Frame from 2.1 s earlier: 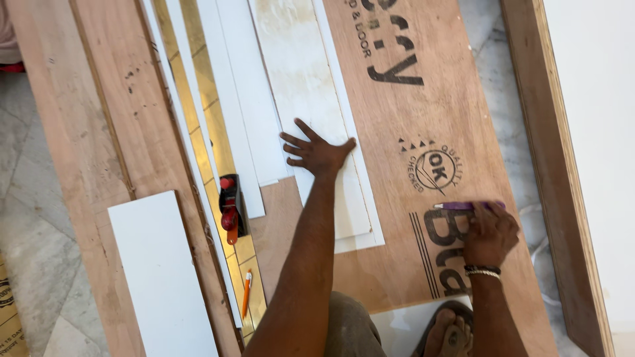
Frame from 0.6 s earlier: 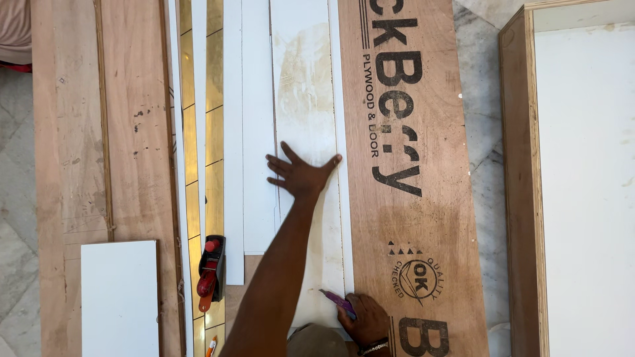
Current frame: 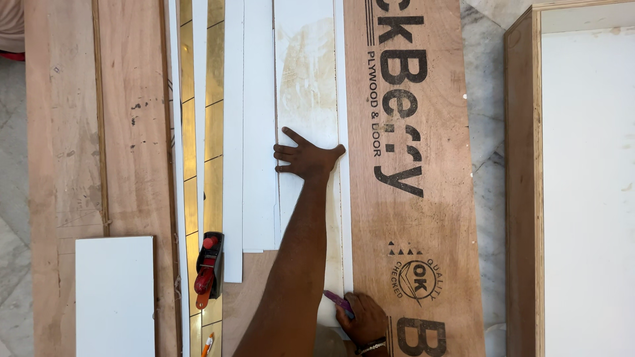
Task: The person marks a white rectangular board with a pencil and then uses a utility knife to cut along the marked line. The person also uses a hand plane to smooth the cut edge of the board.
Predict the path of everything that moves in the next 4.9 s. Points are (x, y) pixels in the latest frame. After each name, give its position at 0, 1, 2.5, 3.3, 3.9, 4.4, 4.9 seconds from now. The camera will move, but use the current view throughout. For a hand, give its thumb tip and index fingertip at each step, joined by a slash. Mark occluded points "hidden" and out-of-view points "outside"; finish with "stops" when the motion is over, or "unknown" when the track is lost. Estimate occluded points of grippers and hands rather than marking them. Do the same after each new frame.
purple utility knife: (341, 303) (341, 302) hidden hidden (406, 120) (418, 119) (379, 34)
left hand: (344, 148)/(281, 130) (343, 149)/(279, 132) (302, 230)/(275, 216) (317, 255)/(293, 242) (330, 274)/(304, 258) (307, 36)/(285, 33) (307, 28)/(288, 28)
right hand: (340, 303)/(350, 294) (338, 303)/(347, 294) (390, 205)/(391, 204) (454, 231)/(467, 226) (407, 132)/(413, 122) (413, 119)/(421, 116) (375, 34)/(379, 30)

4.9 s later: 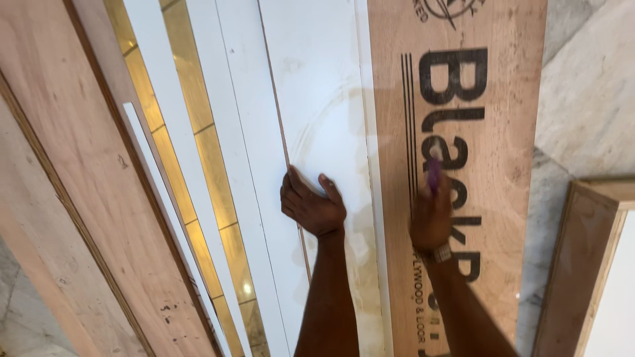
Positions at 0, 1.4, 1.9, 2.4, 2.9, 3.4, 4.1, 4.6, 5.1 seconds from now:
purple utility knife: (434, 178) (366, 101) (391, 218) (464, 245) (457, 240) (411, 243) (362, 247) (366, 348) outside
left hand: (320, 176)/(289, 169) (317, 168)/(287, 161) (317, 168)/(286, 160) (335, 231)/(297, 219) (328, 286)/(297, 271) (327, 280)/(298, 265) (326, 266)/(295, 254) (326, 279)/(299, 267) outside
right hand: (428, 184)/(435, 160) (363, 119)/(374, 118) (398, 233)/(396, 224) (469, 257)/(473, 245) (454, 240)/(451, 225) (368, 132)/(375, 124) (364, 271)/(376, 255) outside/(376, 355) outside

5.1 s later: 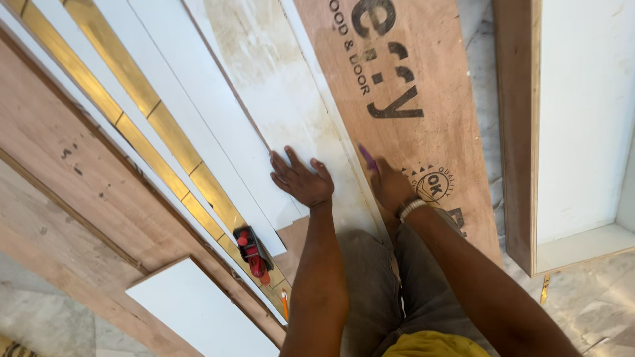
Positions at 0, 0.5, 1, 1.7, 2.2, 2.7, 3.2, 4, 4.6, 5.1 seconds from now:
purple utility knife: (369, 160) (330, 104) (370, 213) (425, 133) (429, 132) (438, 140) (356, 190) (381, 240) (449, 209) (449, 212)
long stained white board: (273, 79) (273, 79) (273, 79) (273, 79) (273, 79) (273, 79) (273, 79) (273, 79) (273, 79) (304, 157)
left hand: (312, 164)/(286, 153) (309, 165)/(283, 152) (304, 162)/(277, 150) (303, 161)/(277, 148) (301, 160)/(274, 156) (332, 228)/(303, 227) (333, 224)/(305, 222) (326, 222)/(299, 221) (344, 202)/(292, 211) (355, 198)/(298, 206)
right hand: (374, 171)/(373, 167) (337, 124)/(346, 118) (377, 228)/(379, 224) (435, 147)/(435, 136) (440, 148)/(440, 134) (436, 163)/(435, 159) (362, 209)/(370, 202) (389, 251)/(391, 244) (452, 231)/(452, 221) (455, 231)/(454, 223)

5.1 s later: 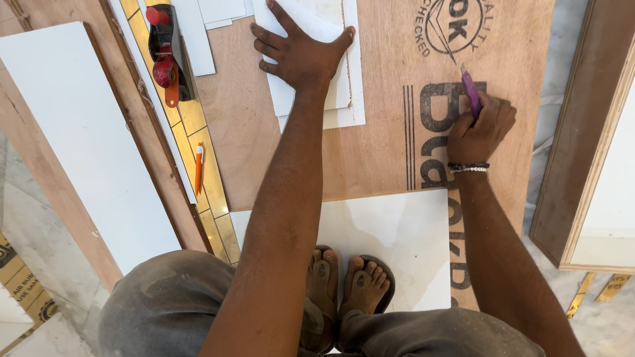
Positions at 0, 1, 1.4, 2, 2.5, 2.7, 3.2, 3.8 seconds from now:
purple utility knife: (472, 94) (470, 91) (477, 95) (357, 120) (361, 143) (370, 158) (489, 111) (489, 111)
long stained white board: (308, 22) (304, 39) (302, 32) stops
thin white laminate strip: hidden hidden hidden hidden hidden hidden (356, 9) outside
left hand: (349, 36)/(267, 6) (350, 64)/(271, 36) (353, 63)/(271, 37) (351, 66)/(270, 36) (348, 58)/(269, 36) (350, 51)/(267, 28) (357, 41)/(271, 21) (383, 46)/(290, 19)
right hand: (473, 114)/(476, 98) (473, 111)/(473, 98) (469, 102)/(473, 89) (358, 137)/(367, 125) (359, 152)/(368, 146) (374, 170)/(378, 158) (393, 134)/(406, 112) (375, 102)/(389, 98)

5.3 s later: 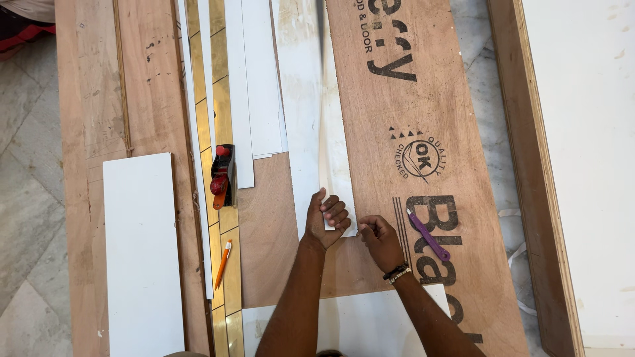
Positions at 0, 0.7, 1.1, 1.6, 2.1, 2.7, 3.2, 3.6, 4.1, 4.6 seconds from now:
red and black hand plane: (223, 176) (223, 176) (223, 176) (223, 176) (208, 185) (369, 227) (363, 228) (342, 227) (340, 250) (332, 232)
thin white laminate strip: (327, 109) (284, 120) (309, 141) (297, 168) (297, 168) (297, 168) (306, 181) (306, 176) (284, 181) (271, 183)
left hand: (322, 186)/(321, 210) (319, 201)/(329, 210) (342, 213)/(350, 228) (308, 196)/(305, 216) (214, 197)/(198, 202) (364, 247)/(368, 244) (334, 249)/(310, 186) (337, 252)/(317, 189) (334, 253)/(314, 188) (330, 250)/(310, 191)
right hand: (361, 226)/(359, 224) (362, 234)/(360, 233) (366, 234)/(364, 232) (374, 236)/(372, 234) (377, 239)/(374, 239) (375, 225)/(361, 209) (363, 226)/(374, 213) (337, 232)/(347, 219) (350, 238)/(353, 249) (344, 222)/(346, 229)

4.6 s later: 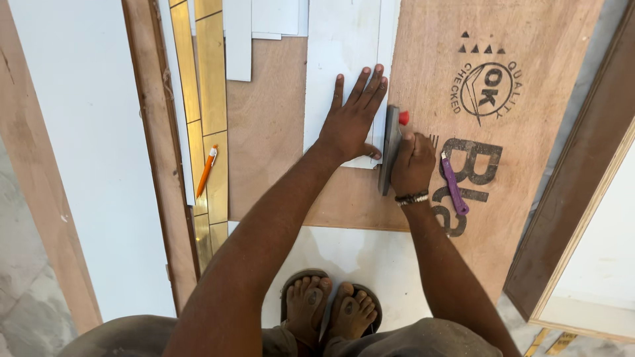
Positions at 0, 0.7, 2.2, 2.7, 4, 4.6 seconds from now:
red and black hand plane: (393, 149) (415, 135) (424, 144) stops
thin white laminate strip: (385, 69) (430, 49) outside outside outside outside
left hand: (376, 164)/(380, 80) (380, 150)/(395, 74) (396, 145)/(420, 59) (399, 143)/(425, 57) (400, 148)/(427, 60) (362, 161)/(374, 168)
right hand: (408, 137)/(403, 145) (419, 121)/(412, 130) outside outside outside (396, 4)/(405, 3)

